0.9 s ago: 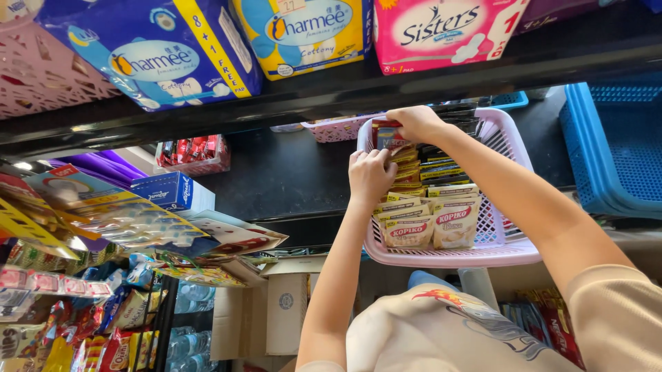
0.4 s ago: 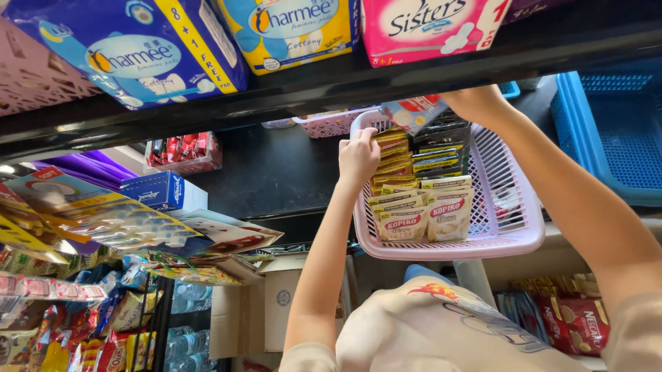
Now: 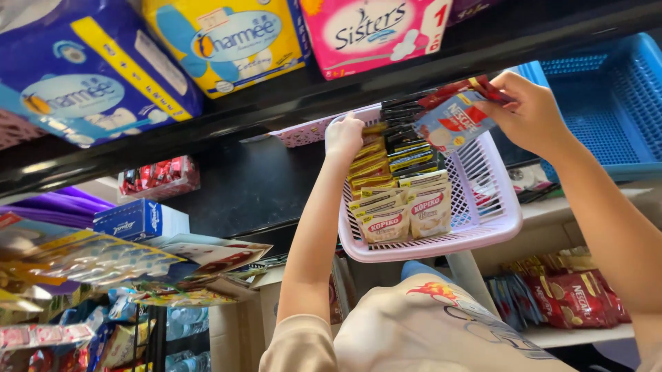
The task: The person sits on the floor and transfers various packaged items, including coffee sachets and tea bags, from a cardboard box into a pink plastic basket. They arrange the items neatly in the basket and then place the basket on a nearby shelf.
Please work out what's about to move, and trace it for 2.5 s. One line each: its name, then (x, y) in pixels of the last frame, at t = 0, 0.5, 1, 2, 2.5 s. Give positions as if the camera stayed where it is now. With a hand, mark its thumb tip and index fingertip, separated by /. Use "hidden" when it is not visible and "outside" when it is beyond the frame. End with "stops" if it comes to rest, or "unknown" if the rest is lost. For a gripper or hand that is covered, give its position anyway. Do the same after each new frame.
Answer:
bunch of blue and red Nescafe sachets: (459, 116) (468, 129) (463, 136) (458, 145) (456, 145)
stack of yellow-brown Kopiko sachets: (370, 165) (369, 159) (374, 158) (367, 145) (368, 152)
left hand: (356, 138)/(359, 136) (363, 136)/(357, 122) (364, 149)/(372, 134) (380, 182)/(376, 163) (369, 178)/(372, 159)
right hand: (477, 106)/(484, 94) (486, 124)/(492, 115) (479, 130)/(484, 121) (474, 139)/(477, 131) (473, 141)/(477, 134)

